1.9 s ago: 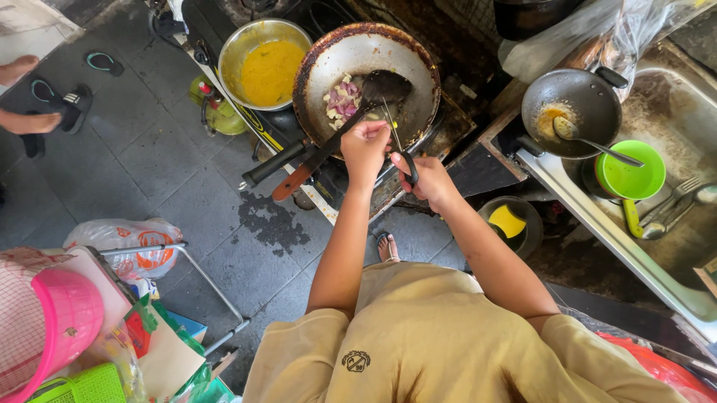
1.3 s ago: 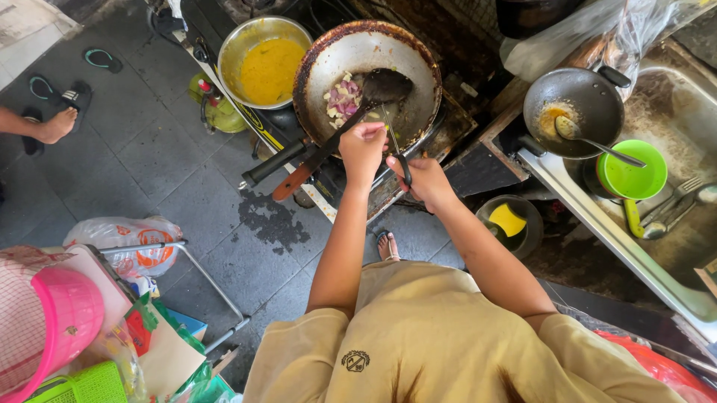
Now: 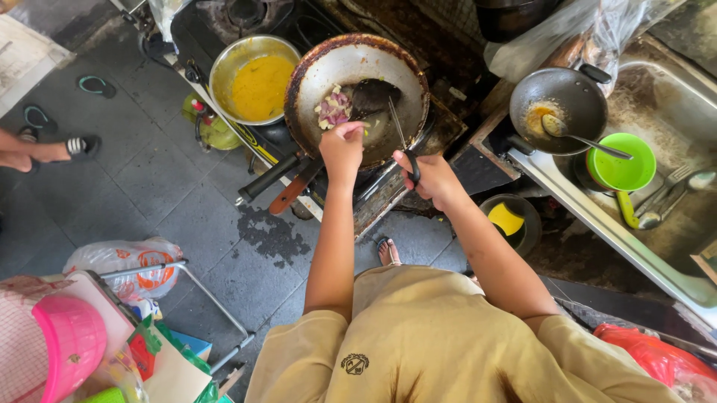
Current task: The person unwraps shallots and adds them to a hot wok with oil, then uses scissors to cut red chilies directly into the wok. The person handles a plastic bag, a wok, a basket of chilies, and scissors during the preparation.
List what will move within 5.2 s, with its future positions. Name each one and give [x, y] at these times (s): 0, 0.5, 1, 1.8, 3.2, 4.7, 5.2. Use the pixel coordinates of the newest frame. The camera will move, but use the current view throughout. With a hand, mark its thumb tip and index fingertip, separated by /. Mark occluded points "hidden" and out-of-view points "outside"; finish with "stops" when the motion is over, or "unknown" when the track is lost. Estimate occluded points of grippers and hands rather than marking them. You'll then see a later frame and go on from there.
black-handled scissors: [404, 143] [468, 133] outside outside [452, 151] [381, 151] [378, 154]
red chili: hidden hidden hidden hidden [441, 131] [370, 134] [373, 131]
left hand: [362, 130]/[363, 123] [430, 116]/[428, 105] [708, 184]/outside [690, 184]/[676, 190] [438, 145]/[437, 137] [367, 138]/[368, 134] [368, 135]/[367, 131]
right hand: [394, 152]/[403, 176] [453, 156]/[463, 176] outside outside [444, 172]/[448, 192] [374, 163]/[382, 186] [372, 168]/[384, 189]

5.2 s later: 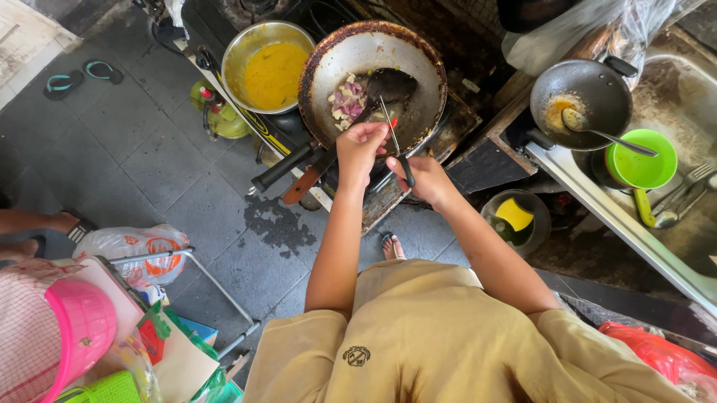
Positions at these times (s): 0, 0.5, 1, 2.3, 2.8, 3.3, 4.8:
black-handled scissors: [397, 147] [403, 142] [471, 119] outside outside outside [653, 120]
red chili: [391, 124] [412, 122] [434, 120] hidden hidden hidden hidden
left hand: [386, 128]/[384, 124] [381, 124]/[378, 119] [434, 125]/[430, 118] outside [716, 191]/[708, 194] [713, 190]/[700, 193] [633, 98]/[625, 81]
right hand: [390, 161]/[401, 182] [395, 155]/[406, 176] [454, 136]/[459, 158] outside outside outside [634, 137]/[605, 161]

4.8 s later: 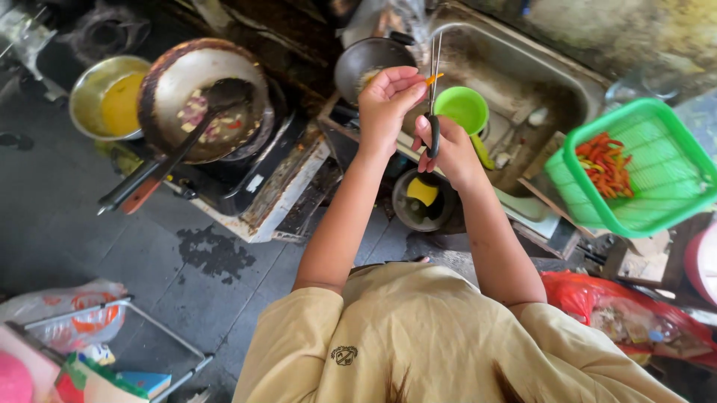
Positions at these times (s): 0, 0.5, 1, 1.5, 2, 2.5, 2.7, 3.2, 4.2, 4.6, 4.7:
black-handled scissors: [432, 102] [315, 125] [263, 151] [250, 149] [249, 150] [250, 151] [249, 144] [294, 112] [696, 170] [677, 165] [674, 166]
slender orange chili: [432, 78] [311, 110] [260, 138] [249, 134] [247, 134] [239, 129] hidden hidden hidden hidden hidden
left hand: [422, 87]/[415, 73] [310, 120]/[301, 113] [261, 145]/[253, 138] [248, 141]/[241, 135] [246, 141]/[237, 132] [239, 137]/[230, 130] [224, 133]/[216, 123] [270, 111]/[269, 102] [594, 142]/[606, 141] [556, 145]/[553, 147] [551, 147]/[548, 148]
right hand: [417, 118]/[417, 141] [309, 146]/[325, 163] [260, 165]/[278, 181] [245, 162]/[266, 181] [242, 163]/[263, 182] [246, 166]/[266, 182] [242, 158]/[261, 176] [286, 127]/[301, 148] [664, 162]/[634, 185] [651, 161]/[629, 179] [649, 162]/[626, 179]

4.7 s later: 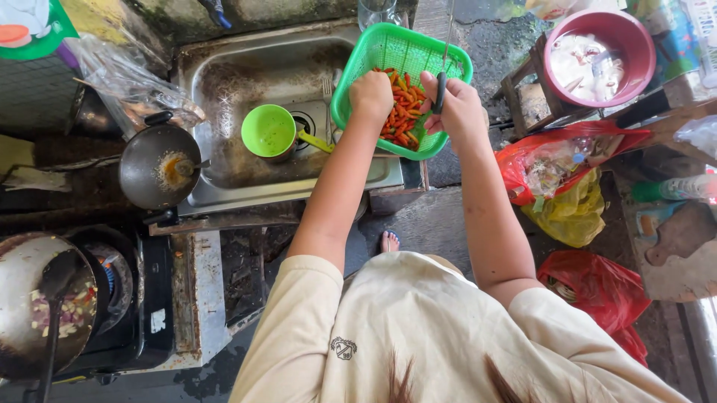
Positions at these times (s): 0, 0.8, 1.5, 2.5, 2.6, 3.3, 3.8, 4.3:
black-handled scissors: [444, 63] [424, 61] [418, 54] [453, 45] [452, 45] [446, 49] [322, 124] [208, 209]
plump orange chili: hidden hidden hidden hidden hidden [413, 74] [304, 97] [199, 189]
left hand: [383, 92]/[383, 94] [387, 84]/[409, 74] [339, 82]/[342, 72] [403, 80]/[406, 86] [404, 85]/[406, 89] [410, 77]/[407, 77] [305, 106]/[300, 106] [202, 198]/[200, 196]
right hand: [424, 75]/[426, 94] [404, 80]/[406, 100] [392, 65]/[396, 75] [427, 57]/[433, 67] [424, 59]/[432, 68] [423, 59]/[427, 71] [308, 147]/[325, 161] [203, 237]/[239, 239]

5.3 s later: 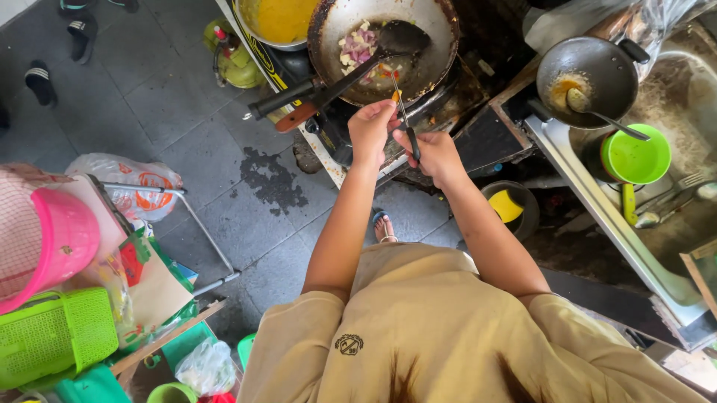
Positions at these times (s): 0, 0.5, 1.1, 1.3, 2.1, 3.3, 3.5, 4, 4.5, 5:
black-handled scissors: [404, 118] [405, 119] [405, 111] [406, 110] [408, 104] [482, 86] [535, 93] outside outside outside
plump orange chili: [395, 96] [394, 92] [398, 91] [399, 87] [403, 81] hidden hidden hidden hidden hidden
left hand: [394, 105]/[391, 103] [392, 99]/[388, 98] [395, 97]/[392, 96] [395, 93]/[392, 92] [399, 87]/[396, 84] [447, 62]/[457, 47] [507, 76]/[520, 60] [714, 161]/outside outside outside
right hand: [397, 133]/[408, 157] [396, 130]/[403, 154] [396, 125]/[406, 151] [398, 127]/[412, 150] [397, 119]/[408, 146] [464, 98]/[470, 129] [509, 107]/[517, 142] outside outside outside

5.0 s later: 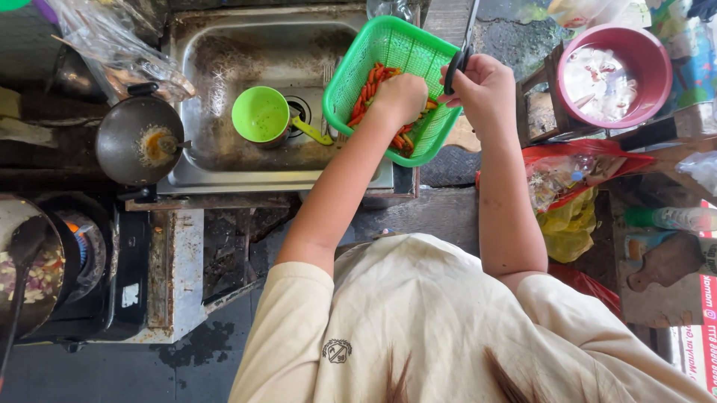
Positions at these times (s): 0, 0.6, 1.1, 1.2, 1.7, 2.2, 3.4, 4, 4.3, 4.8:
black-handled scissors: [466, 43] [461, 40] [469, 40] [470, 39] [387, 68] [252, 139] [124, 277] [105, 283] [111, 281] [112, 277]
red-orange chili: hidden hidden [430, 92] [428, 92] [349, 105] [226, 162] [122, 253] [108, 255] [111, 255] [106, 252]
left hand: [409, 96]/[417, 102] [437, 97]/[419, 101] [436, 100]/[426, 95] [430, 101]/[425, 94] [355, 117]/[353, 99] [225, 167]/[227, 157] [122, 259]/[122, 254] [104, 259]/[108, 257] [109, 260]/[111, 257] [110, 259]/[110, 253]
right hand: [444, 68]/[448, 76] [441, 66]/[450, 77] [441, 66]/[450, 73] [437, 67]/[449, 73] [354, 117]/[365, 101] [243, 183]/[256, 174] [131, 293]/[161, 295] [104, 300]/[144, 301] [115, 296]/[151, 297] [111, 293]/[148, 294]

